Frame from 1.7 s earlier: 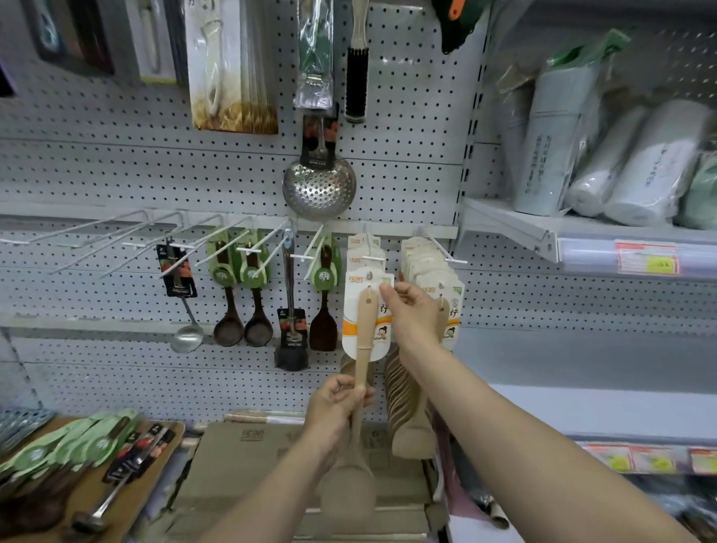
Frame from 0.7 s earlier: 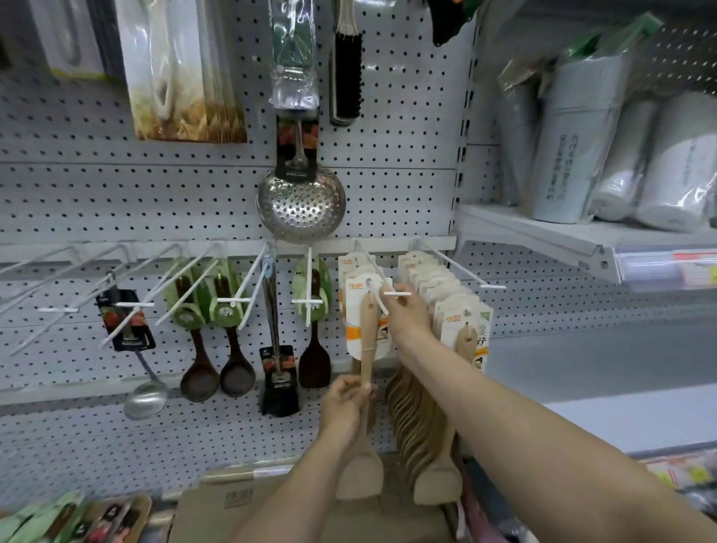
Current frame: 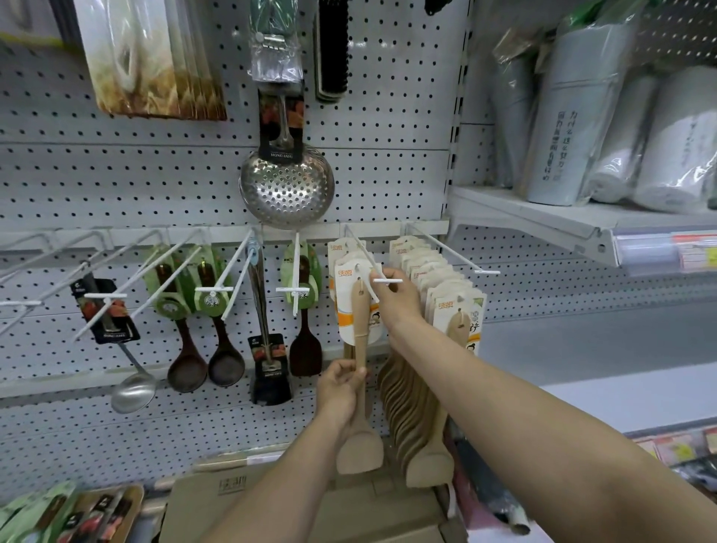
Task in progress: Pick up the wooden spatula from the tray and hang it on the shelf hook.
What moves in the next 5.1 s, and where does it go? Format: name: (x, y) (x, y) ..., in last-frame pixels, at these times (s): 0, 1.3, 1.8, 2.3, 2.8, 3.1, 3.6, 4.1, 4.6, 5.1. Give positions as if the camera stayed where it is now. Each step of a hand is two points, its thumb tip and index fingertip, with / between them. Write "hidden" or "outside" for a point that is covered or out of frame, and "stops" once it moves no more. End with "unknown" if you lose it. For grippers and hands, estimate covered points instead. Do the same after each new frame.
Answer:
left hand: (364, 370)/(363, 368) (67, 437)/(42, 377) outside unknown
right hand: (376, 274)/(373, 275) (153, 407)/(188, 345) outside outside outside outside outside outside outside outside

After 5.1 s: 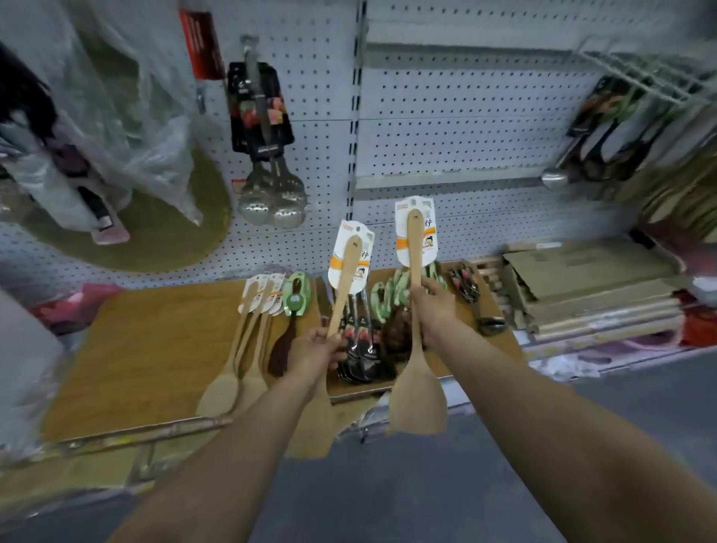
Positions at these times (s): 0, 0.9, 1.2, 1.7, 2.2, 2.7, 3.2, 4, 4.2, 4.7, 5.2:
wooden spatula with white label: (330, 341) (669, 239) (695, 220) (710, 212) outside outside outside outside outside (714, 173) (709, 171)
wooden spatula with white label: (416, 319) outside outside outside outside outside outside hidden hidden hidden hidden
left hand: (336, 337)/(336, 339) (712, 228)/(714, 230) outside outside outside outside outside outside outside outside outside
right hand: (416, 290)/(410, 280) outside outside outside outside outside outside outside outside outside outside

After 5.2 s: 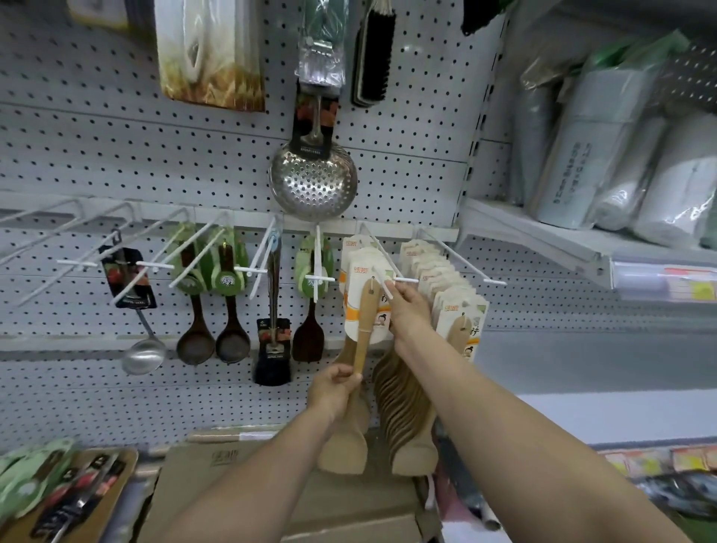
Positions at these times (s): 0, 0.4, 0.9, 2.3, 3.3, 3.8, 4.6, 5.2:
wooden spatula with white label: hidden hidden outside outside outside outside outside (32, 509)
left hand: (359, 377)/(358, 374) (291, 390)/(276, 363) outside outside outside outside outside (40, 489)/(51, 498)
right hand: (383, 285)/(380, 287) (334, 339)/(362, 336) outside outside outside outside outside (183, 481)/(180, 487)

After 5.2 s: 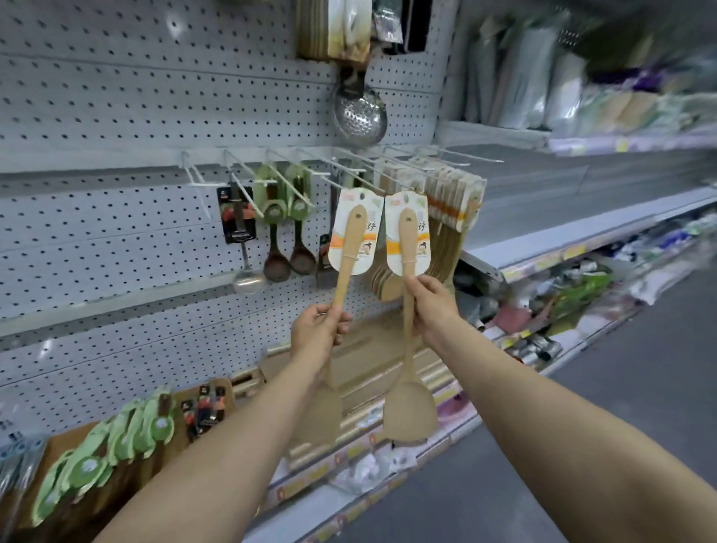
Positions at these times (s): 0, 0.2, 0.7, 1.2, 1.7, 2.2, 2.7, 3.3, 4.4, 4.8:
wooden spatula with white label: (334, 319) (365, 300) (392, 279) (413, 286) (414, 279) (429, 272) (414, 262) (401, 250) (401, 236) (401, 236)
wooden spatula with white label: (409, 317) (439, 292) (479, 265) (485, 254) (461, 238) hidden hidden hidden hidden hidden
left hand: (338, 305)/(341, 311) (371, 283)/(372, 282) (407, 270)/(402, 270) (432, 276)/(426, 275) (435, 272)/(431, 272) (446, 263)/(443, 262) (429, 257)/(427, 256) (414, 250)/(413, 248) (263, 283)/(223, 260) outside
right hand: (407, 280)/(404, 285) (430, 261)/(425, 269) (456, 235)/(449, 253) (451, 234)/(445, 247) (438, 214)/(432, 225) (448, 193)/(444, 198) (437, 191)/(434, 195) (426, 185)/(424, 188) (297, 265)/(287, 241) (23, 380)/(30, 326)

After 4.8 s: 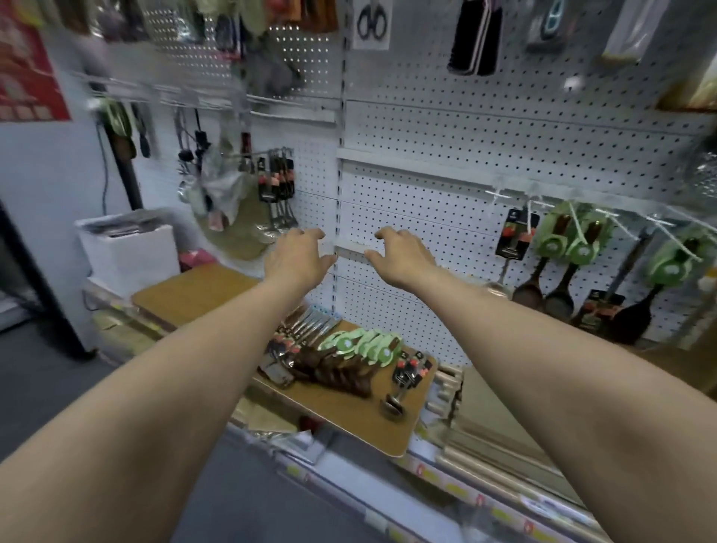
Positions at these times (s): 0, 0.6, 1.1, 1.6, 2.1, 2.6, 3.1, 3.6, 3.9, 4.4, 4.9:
wooden spatula with white label: (233, 316) (233, 316) (233, 316) (233, 316) (234, 315) (204, 309) (186, 304) (219, 302) (262, 332) (418, 363) (631, 392)
wooden spatula with white label: hidden hidden hidden hidden hidden (235, 318) (223, 303) (256, 310) (312, 347) (505, 421) outside
left hand: (335, 254)/(319, 234) (227, 223)/(216, 210) (214, 236)/(210, 229) (228, 290)/(225, 291) (233, 315)/(232, 315) (202, 314)/(200, 311) (188, 304)/(185, 305) (218, 303)/(218, 306) (266, 327)/(271, 327) (422, 363)/(424, 367) (642, 392)/(639, 390)
right hand: (366, 248)/(379, 232) (246, 215)/(262, 208) (240, 233)/(254, 230) (247, 285)/(258, 294) (242, 302)/(246, 312) (235, 308)/(252, 313) (221, 301)/(223, 300) (259, 304)/(256, 307) (315, 338)/(319, 336) (520, 401)/(516, 399) outside

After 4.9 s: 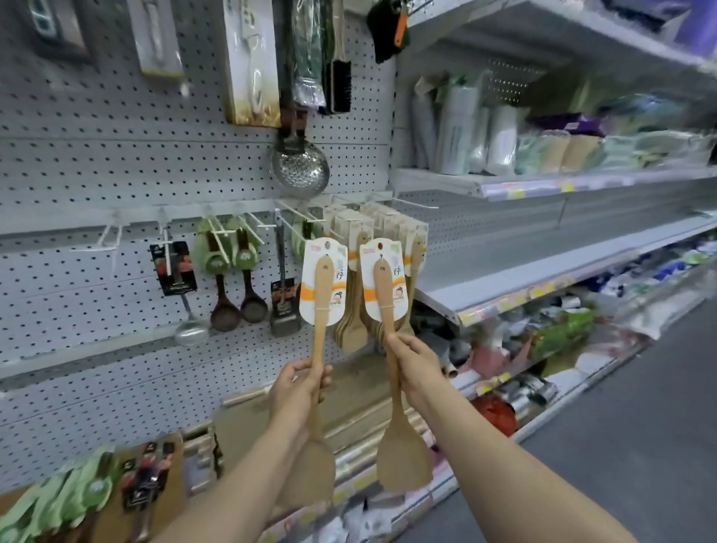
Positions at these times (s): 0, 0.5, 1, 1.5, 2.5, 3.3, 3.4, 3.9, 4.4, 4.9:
wooden spatula with white label: (316, 372) (367, 342) (362, 330) (361, 326) (390, 318) (371, 301) (371, 302) (368, 290) stops
wooden spatula with white label: (393, 364) (412, 319) (395, 312) (388, 309) hidden hidden hidden hidden hidden hidden
left hand: (321, 367)/(320, 365) (378, 337)/(374, 338) (372, 326)/(371, 325) (372, 322)/(370, 322) (395, 318)/(394, 317) (376, 306)/(376, 305) (377, 307)/(377, 305) (364, 292)/(350, 280) (257, 302)/(225, 275) outside
right hand: (389, 340)/(385, 342) (402, 296)/(400, 298) (390, 296)/(386, 298) (383, 298)/(381, 298) (396, 237)/(397, 240) (379, 240)/(378, 243) (380, 240)/(378, 244) (390, 256)/(392, 269) (281, 289)/(277, 262) outside

